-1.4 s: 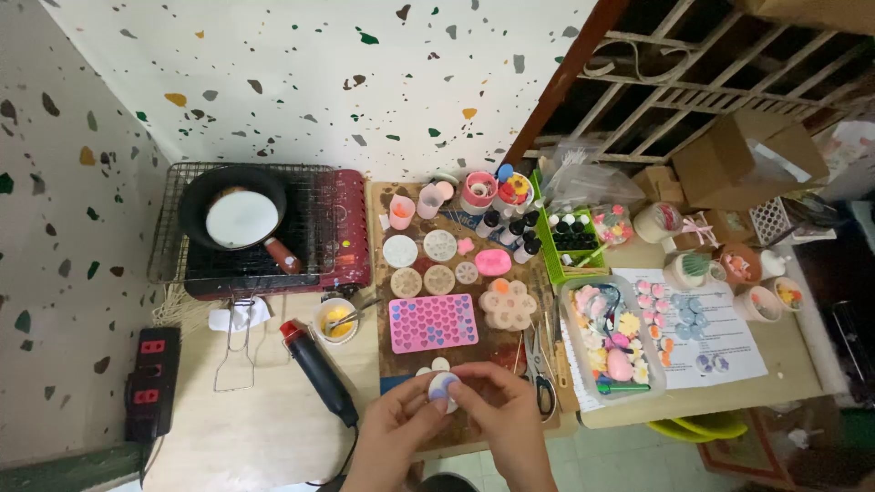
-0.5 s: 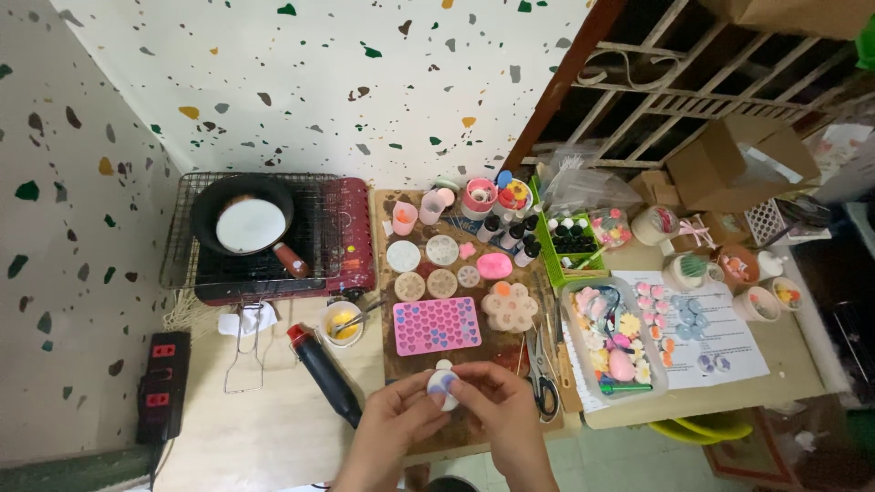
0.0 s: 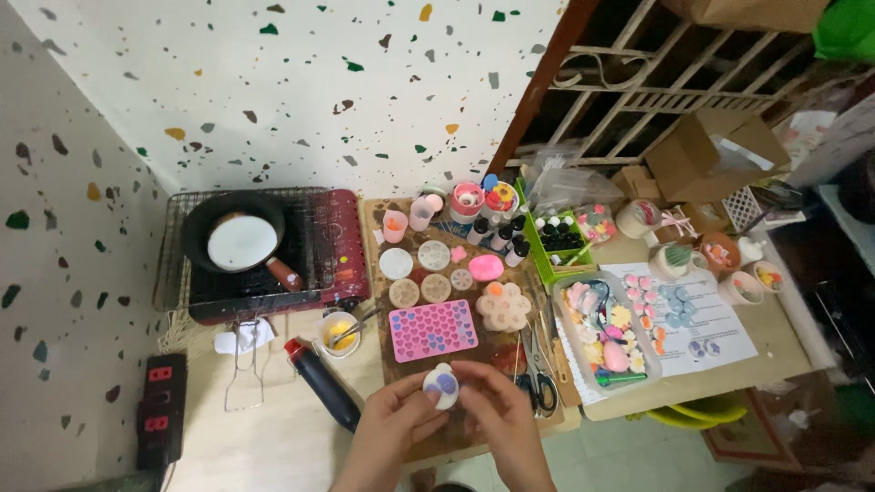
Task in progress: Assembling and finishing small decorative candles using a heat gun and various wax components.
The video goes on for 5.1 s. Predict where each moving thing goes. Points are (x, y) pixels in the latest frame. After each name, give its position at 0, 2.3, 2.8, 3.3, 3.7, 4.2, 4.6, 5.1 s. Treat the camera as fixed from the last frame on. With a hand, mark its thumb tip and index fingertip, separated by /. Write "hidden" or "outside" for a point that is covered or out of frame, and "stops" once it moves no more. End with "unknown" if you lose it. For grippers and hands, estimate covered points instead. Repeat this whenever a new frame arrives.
white tealight candle with purple decorations: (442, 388) (684, 375) (688, 357) stops
small purple wax shell: hidden (488, 396) (488, 396) (488, 396) (490, 393) (464, 404) (442, 430) (433, 410)
right hand: (458, 391)/(454, 371) (675, 384)/(687, 370) (633, 370)/(634, 366) (491, 398)/(500, 387) (486, 394)/(492, 383) (470, 401)/(466, 395) (449, 436)/(447, 432) (473, 437)/(472, 433)

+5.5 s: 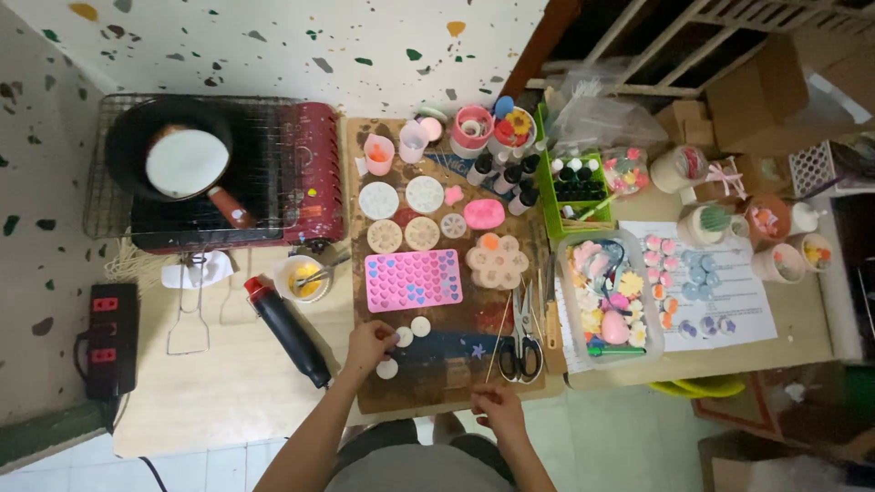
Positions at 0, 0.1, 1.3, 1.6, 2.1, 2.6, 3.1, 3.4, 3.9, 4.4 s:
small purple wax shell: (394, 339) (392, 339) (398, 336) (398, 337) (386, 338) (430, 338) (467, 341) (475, 345) (496, 346) (505, 349)
long wooden skewer: (498, 338) (498, 338) (498, 338) (498, 338) (498, 338) (498, 338) (493, 339) (505, 342) (674, 459) (639, 469)
left hand: (397, 336)/(394, 334) (396, 336)/(392, 334) (401, 345)/(394, 327) (402, 346)/(396, 333) (393, 340)/(387, 331) (425, 340)/(425, 330) (447, 336)/(458, 329) (450, 341)/(466, 331) (486, 354)/(489, 332) (497, 358)/(500, 336)
right hand: (476, 397)/(475, 392) (478, 397)/(478, 392) (489, 397)/(489, 393) (490, 398)/(490, 395) (506, 370)/(509, 366) (479, 339)/(486, 340) (487, 325)/(493, 337) (505, 335)/(501, 333) (550, 388)/(568, 387) (535, 386)/(544, 385)

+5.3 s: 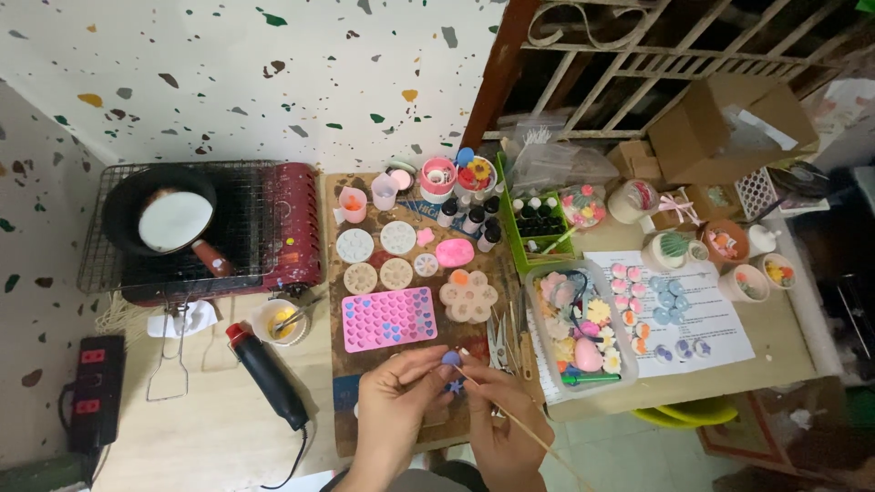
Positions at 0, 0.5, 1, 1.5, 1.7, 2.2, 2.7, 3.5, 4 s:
long wooden skewer: (522, 426) (517, 427) (518, 434) (522, 434) (523, 435) (518, 443) (573, 406) (534, 343) outside
right hand: (471, 384)/(484, 383) (469, 381)/(483, 379) (469, 384)/(472, 380) (466, 385)/(476, 380) (469, 383)/(471, 380) (463, 383)/(475, 380) (497, 375)/(507, 373) (509, 367)/(512, 365) (495, 405)/(505, 408)

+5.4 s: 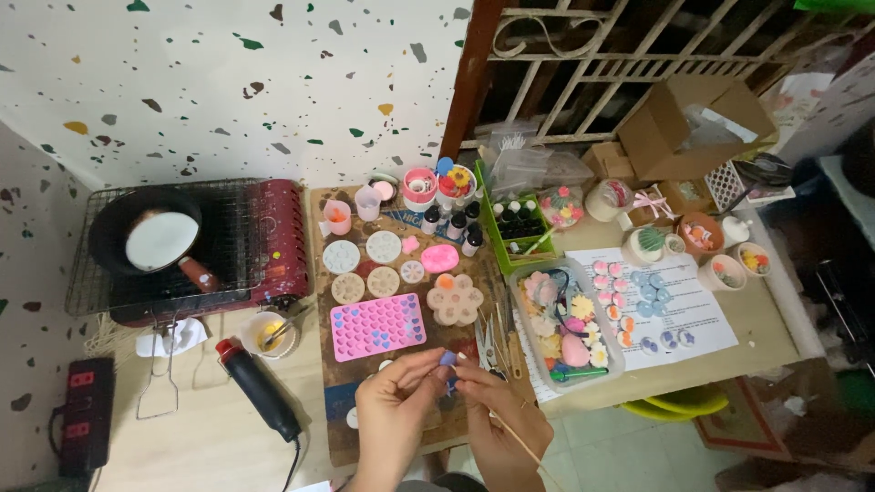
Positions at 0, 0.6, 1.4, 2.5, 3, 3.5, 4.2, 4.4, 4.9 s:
small purple wax shell: (448, 358) (447, 359) (446, 361) (452, 365) (450, 370) (452, 370) (463, 373) (462, 372) (451, 361)
long wooden skewer: (511, 433) (514, 428) (514, 429) (579, 416) (580, 416) (582, 413) (597, 417) (595, 401) (594, 404)
left hand: (440, 373)/(442, 353) (438, 374)/(440, 354) (438, 374)/(440, 355) (443, 375)/(454, 351) (444, 376)/(453, 359) (444, 379)/(454, 360) (455, 384)/(464, 366) (453, 380)/(463, 362) (443, 364)/(455, 352)
right hand: (464, 384)/(466, 382) (462, 383)/(471, 383) (459, 381)/(468, 382) (481, 384)/(482, 372) (478, 383)/(485, 373) (477, 381)/(481, 374) (475, 381)/(479, 379) (484, 388)/(493, 371) (524, 383)/(525, 379)

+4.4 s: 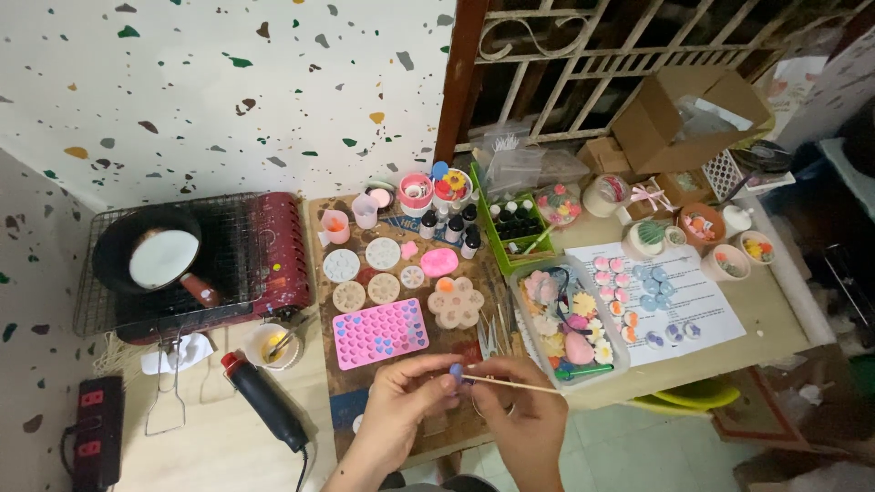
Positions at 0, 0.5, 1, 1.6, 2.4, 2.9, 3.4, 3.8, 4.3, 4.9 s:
small purple wax shell: (457, 372) (446, 361) (460, 373) (454, 359) (462, 363) (457, 361) (454, 359) (447, 351) (461, 366) (455, 369)
long wooden skewer: (588, 395) (588, 399) (581, 382) (522, 369) (516, 421) (509, 417) (508, 417) (562, 415) (579, 379) (532, 365)
left hand: (448, 380)/(457, 362) (437, 364)/(450, 352) (443, 368)/(466, 360) (435, 362)/(458, 347) (462, 384)/(464, 343) (456, 380)/(462, 342) (454, 376)/(456, 341) (449, 368)/(447, 336) (466, 385)/(455, 349) (464, 393)/(450, 357)
right hand: (478, 386)/(486, 369) (518, 380)/(519, 376) (519, 375)/(508, 367) (529, 370)/(518, 378) (503, 416)/(515, 405) (493, 404)/(499, 394) (483, 394)/(491, 388) (522, 395)/(523, 393) (525, 372)/(520, 363) (542, 352)/(528, 354)

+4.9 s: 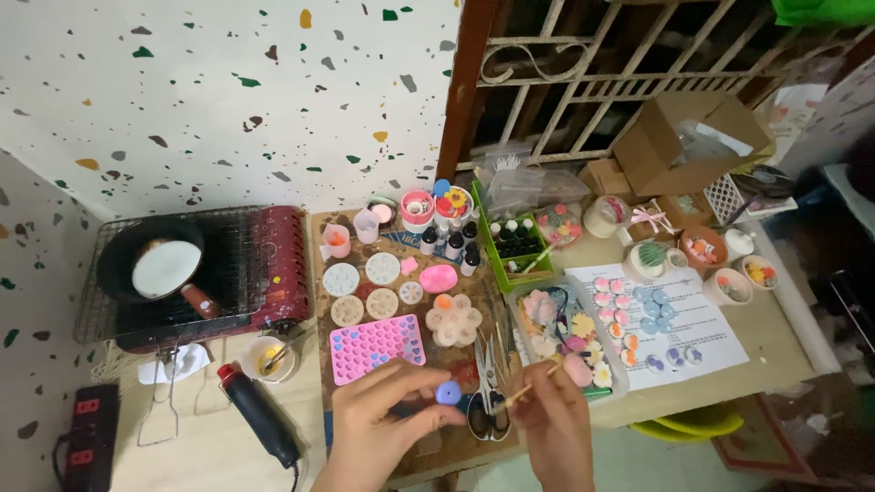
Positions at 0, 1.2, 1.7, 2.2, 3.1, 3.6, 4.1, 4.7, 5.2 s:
small purple wax shell: (448, 392) (412, 345) (422, 369) (444, 408) (413, 419) stops
long wooden skewer: (530, 387) (483, 373) (475, 380) (466, 387) stops
black heat gun with red nozzle: (258, 414) (258, 414) (258, 414) (258, 414) (250, 415) outside outside outside (382, 476)
left hand: (458, 415)/(446, 378) (391, 345)/(414, 354) (411, 365)/(418, 369) (439, 413)/(436, 394) (290, 414)/(262, 427) outside outside outside (355, 438)/(354, 433)
right hand: (540, 375)/(526, 376) (471, 402)/(478, 404) (420, 385)/(422, 353) (468, 396)/(476, 388) (414, 439)/(422, 443) outside outside/(334, 484) outside/(396, 456) outside/(424, 455)

